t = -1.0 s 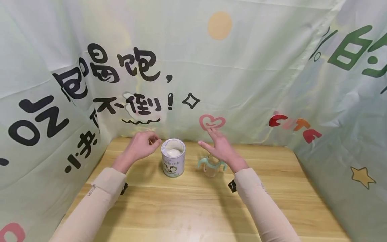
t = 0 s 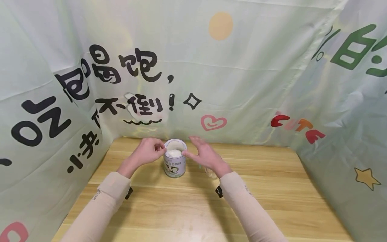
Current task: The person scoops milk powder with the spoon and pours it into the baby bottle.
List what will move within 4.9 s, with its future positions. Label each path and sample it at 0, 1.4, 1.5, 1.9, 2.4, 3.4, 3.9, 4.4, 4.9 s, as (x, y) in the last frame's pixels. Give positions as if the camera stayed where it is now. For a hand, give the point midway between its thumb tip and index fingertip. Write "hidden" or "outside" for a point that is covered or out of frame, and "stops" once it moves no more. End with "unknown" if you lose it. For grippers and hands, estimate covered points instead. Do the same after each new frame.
white plastic measuring spoon: (171, 151) (170, 150) (170, 151) (170, 149) (169, 149) (168, 148) (169, 146) (170, 143) (174, 141)
left hand: (168, 151) (169, 145) (169, 145) (168, 143) (167, 142) (162, 141) (160, 140) (159, 138) (164, 136)

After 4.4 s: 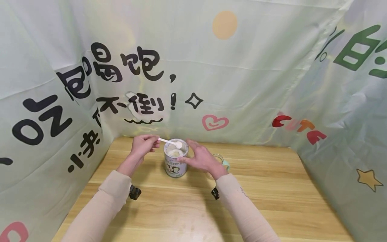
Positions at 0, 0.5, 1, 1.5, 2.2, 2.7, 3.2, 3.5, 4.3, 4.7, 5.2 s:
white plastic measuring spoon: (171, 143) (176, 141) (182, 141) (189, 141) (199, 146) (204, 147) (208, 148) (209, 149) (209, 150) (210, 151) (210, 152)
left hand: (161, 138) (166, 136) (172, 136) (179, 136) (190, 141) (195, 142) (199, 141) (201, 142) (202, 145) (204, 147) (203, 149)
right hand: (185, 150) (193, 147) (204, 147) (213, 152) (218, 158) (218, 161) stops

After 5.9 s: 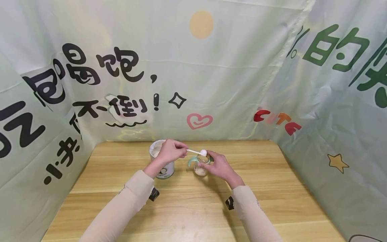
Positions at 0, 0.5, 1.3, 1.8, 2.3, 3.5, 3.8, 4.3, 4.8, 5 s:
white plastic measuring spoon: (197, 152) (196, 153) (195, 152) (193, 148) (183, 143) (158, 141) (155, 143) (156, 145) (157, 147) (157, 148)
left hand: (190, 150) (190, 152) (189, 147) (185, 143) (172, 139) (147, 137) (144, 139) (148, 142) (152, 145) (153, 146)
right hand: (204, 159) (204, 159) (204, 159) (204, 158) (202, 155) (175, 150) (171, 150) (168, 150) unknown

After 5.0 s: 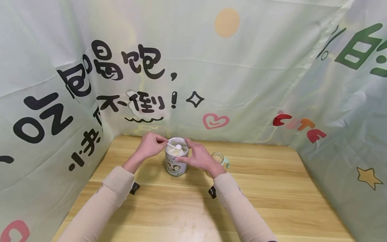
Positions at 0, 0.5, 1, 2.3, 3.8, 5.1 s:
white plastic measuring spoon: (173, 145) (173, 149) (172, 150) (171, 147) (172, 144) (184, 138)
left hand: (169, 143) (171, 145) (171, 144) (165, 140) (162, 138) (175, 133)
right hand: (183, 148) (183, 148) (182, 148) (183, 148) (183, 148) (197, 148)

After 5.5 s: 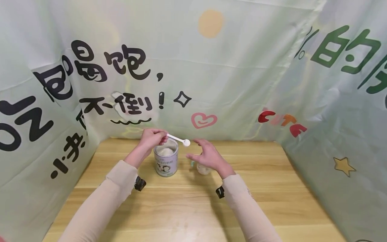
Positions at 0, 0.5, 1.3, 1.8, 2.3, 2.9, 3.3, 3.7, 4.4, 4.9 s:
white plastic measuring spoon: (178, 139) (186, 139) (196, 142) (200, 145) (201, 148) (200, 150) stops
left hand: (169, 133) (177, 134) (188, 136) (193, 138) (196, 142) (196, 144) (196, 147) (197, 148) stops
right hand: (192, 148) (201, 150) (210, 153) (210, 156) (210, 157) stops

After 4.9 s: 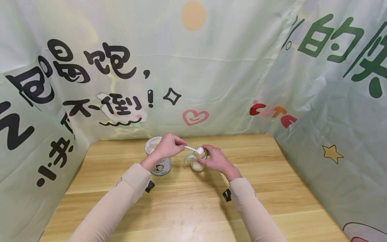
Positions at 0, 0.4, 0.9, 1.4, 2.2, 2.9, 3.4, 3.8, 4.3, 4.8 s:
white plastic measuring spoon: (193, 149) (193, 148) (193, 146) (190, 142) (175, 138) (159, 137) (153, 140) (153, 142) stops
left hand: (188, 147) (188, 146) (187, 143) (182, 136) (165, 133) (148, 133) (142, 136) (142, 137) (145, 141) (150, 143)
right hand: (201, 155) (201, 155) (201, 155) (201, 149) (191, 146) (177, 147) (171, 148) (169, 148) stops

